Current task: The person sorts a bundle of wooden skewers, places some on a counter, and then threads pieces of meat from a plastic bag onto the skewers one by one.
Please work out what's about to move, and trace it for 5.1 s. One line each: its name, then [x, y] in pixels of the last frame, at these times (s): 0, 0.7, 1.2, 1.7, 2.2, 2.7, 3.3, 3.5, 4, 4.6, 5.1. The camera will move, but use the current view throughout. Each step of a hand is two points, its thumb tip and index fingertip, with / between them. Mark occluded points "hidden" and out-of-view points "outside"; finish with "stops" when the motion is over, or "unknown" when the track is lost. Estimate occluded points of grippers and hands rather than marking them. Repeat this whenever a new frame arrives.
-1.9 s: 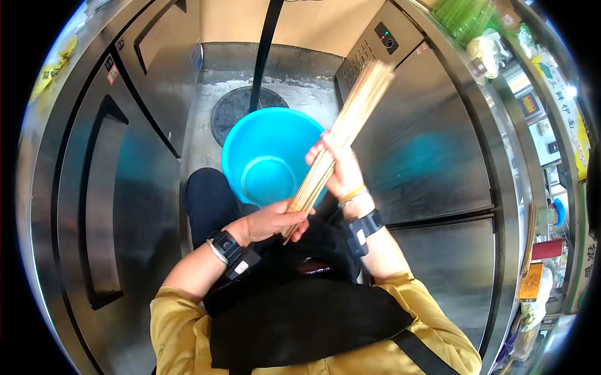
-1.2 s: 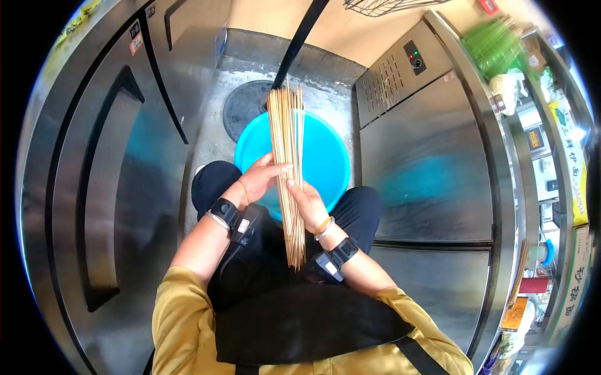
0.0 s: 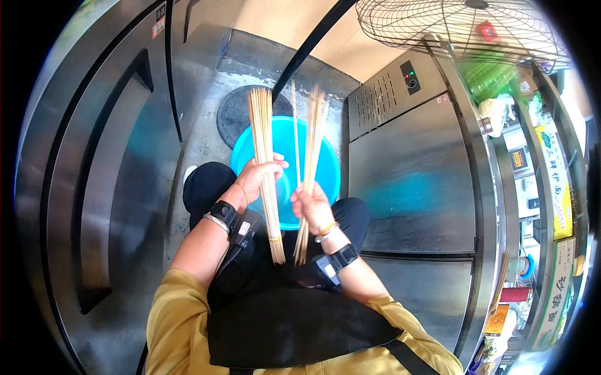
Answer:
bundle of wooden skewers: [267, 176] [248, 169] [238, 175] [282, 186] [271, 181] [278, 179] [282, 182] [280, 179] [283, 181] [280, 176] [274, 180]
bundle of wooden skewers: [310, 178] [305, 198] [298, 193] [306, 176] [294, 180] [297, 179] [305, 183] [305, 180] [332, 170] [352, 204] [281, 188]
left hand: [280, 164]/[281, 158] [267, 172]/[274, 157] [261, 165]/[263, 154] [273, 149]/[283, 155] [277, 166]/[280, 161] [289, 172]/[292, 170] [292, 174]/[293, 171] [291, 168]/[289, 167] [298, 173]/[293, 169] [288, 172]/[284, 169] [285, 174]/[291, 168]
right hand: [297, 187]/[298, 185] [341, 223]/[344, 221] [336, 221]/[335, 211] [295, 202]/[297, 194] [276, 194]/[279, 191] [286, 194]/[282, 188] [294, 191]/[294, 189] [297, 185]/[295, 187] [333, 158]/[325, 167] [332, 217]/[333, 220] [276, 210]/[280, 210]

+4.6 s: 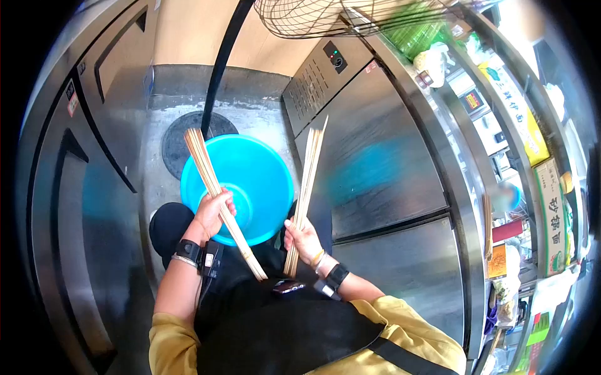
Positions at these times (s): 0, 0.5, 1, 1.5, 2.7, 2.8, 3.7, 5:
bundle of wooden skewers: [219, 202] [212, 199] [198, 186] [205, 190] [463, 155] stops
bundle of wooden skewers: [303, 202] [229, 210] [227, 205] [193, 175] [328, 194] [326, 210] [201, 226] [202, 225]
left hand: [231, 193]/[227, 191] [226, 197]/[231, 188] [211, 181]/[211, 173] [205, 176]/[213, 169] [331, 215]/[321, 177] [327, 220]/[322, 192] [273, 249]/[284, 218] [211, 196]/[213, 205]
right hand: [287, 221]/[290, 223] [232, 232]/[235, 231] [239, 244]/[234, 212] [239, 232]/[234, 198] [371, 120]/[349, 107] [344, 150]/[327, 150] [270, 252]/[270, 248] [276, 298]/[274, 289]

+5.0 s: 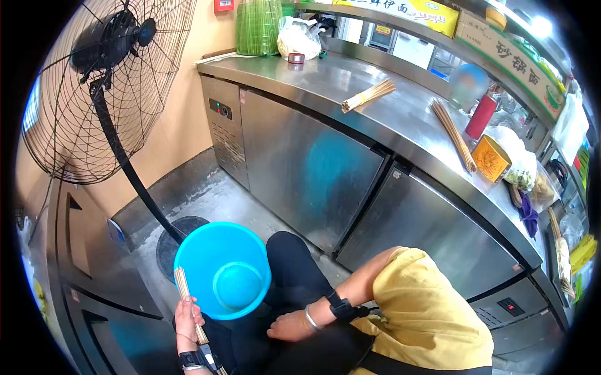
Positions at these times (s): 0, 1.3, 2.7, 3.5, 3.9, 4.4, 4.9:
bundle of wooden skewers: [194, 319] [196, 323] [187, 303] [190, 296] [189, 298] [216, 304] [227, 314]
yellow rubber band: hidden hidden hidden hidden [493, 140] [304, 223] [273, 251]
left hand: [185, 297]/[193, 301] [193, 300]/[196, 298] [186, 284]/[188, 288] [195, 291]/[197, 288] [191, 287]/[191, 291] [228, 305]/[227, 288] [239, 314]/[236, 316]
right hand: [280, 343]/[277, 336] [295, 319]/[289, 317] [273, 286]/[271, 282] [495, 154]/[492, 149] [495, 133]/[495, 134] [315, 234]/[314, 234] [239, 313]/[239, 313]

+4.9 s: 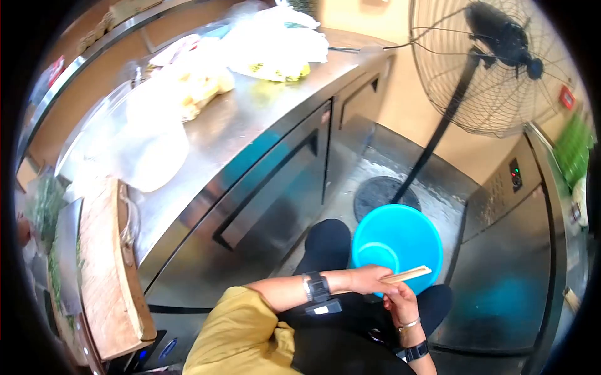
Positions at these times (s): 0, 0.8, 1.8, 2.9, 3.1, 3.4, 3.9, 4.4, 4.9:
bundle of wooden skewers: [387, 279] [378, 283] [399, 293] [409, 301] [390, 298] [410, 261] [495, 311] [399, 251] [462, 265]
blue plastic bucket: [397, 249] [397, 249] [397, 249] [397, 249] [397, 249] [397, 249] [396, 252] [419, 255] [406, 262]
yellow rubber band: [466, 302] [420, 279] [434, 298] [437, 312] hidden hidden hidden hidden hidden
left hand: [396, 292]/[387, 287] [390, 294]/[380, 288] [400, 301]/[398, 293] [396, 305]/[415, 298] [390, 310]/[401, 303] [420, 299]/[431, 294] [364, 242]/[358, 235] [388, 249]/[393, 243] [360, 238]/[359, 233]
right hand: [389, 289]/[389, 289] [417, 289]/[427, 271] [458, 292]/[439, 282] [461, 306]/[454, 290] [405, 320]/[422, 300] [420, 313]/[425, 302] [460, 311]/[455, 314] [396, 280]/[408, 265] [441, 268]/[445, 271]

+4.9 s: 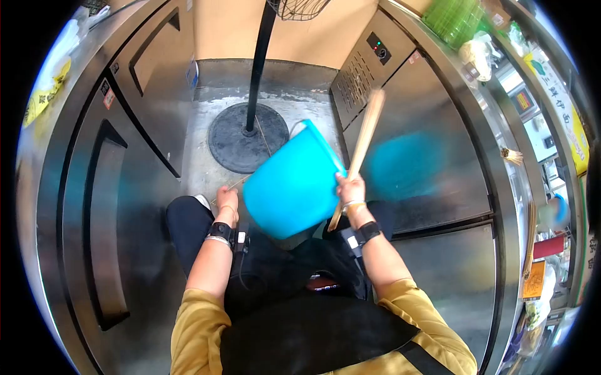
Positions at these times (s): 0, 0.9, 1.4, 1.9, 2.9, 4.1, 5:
bundle of wooden skewers: [358, 159] [317, 197] [327, 190] [363, 170] [330, 177] [327, 192] [246, 184]
blue plastic bucket: [295, 183] [278, 159] [272, 161] [288, 166] [277, 181] [276, 197] [279, 198]
left hand: [232, 189]/[229, 184] [304, 192]/[307, 176] [254, 175]/[228, 158] [256, 158]/[236, 159] [251, 194]/[245, 199] [249, 216]/[240, 220] [236, 165]/[245, 165]
right hand: [335, 173]/[342, 173] [308, 198]/[306, 198] [314, 193]/[313, 187] [346, 184]/[344, 174] [320, 199]/[319, 190] [317, 212]/[316, 206] [267, 217]/[270, 215]

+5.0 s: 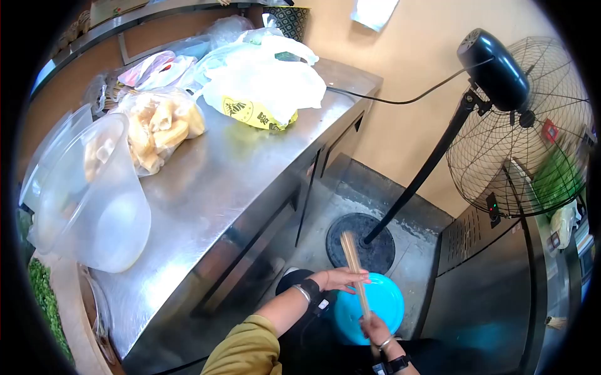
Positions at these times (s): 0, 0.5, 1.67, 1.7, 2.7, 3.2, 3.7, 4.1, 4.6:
bundle of wooden skewers: [362, 291] [365, 272] [322, 257] [322, 257] [315, 251] [315, 248] [323, 249] [325, 240] [330, 223]
left hand: [366, 275]/[369, 278] [366, 271]/[369, 273] [333, 246]/[330, 250] [332, 246]/[329, 250] [323, 241]/[322, 246] [323, 241]/[321, 245] [329, 249]/[328, 255] [327, 247]/[324, 252] [327, 248]/[321, 252]
right hand: [360, 321]/[363, 321] [363, 315]/[359, 319] [356, 354]/[354, 351] [359, 353]/[357, 349] unknown

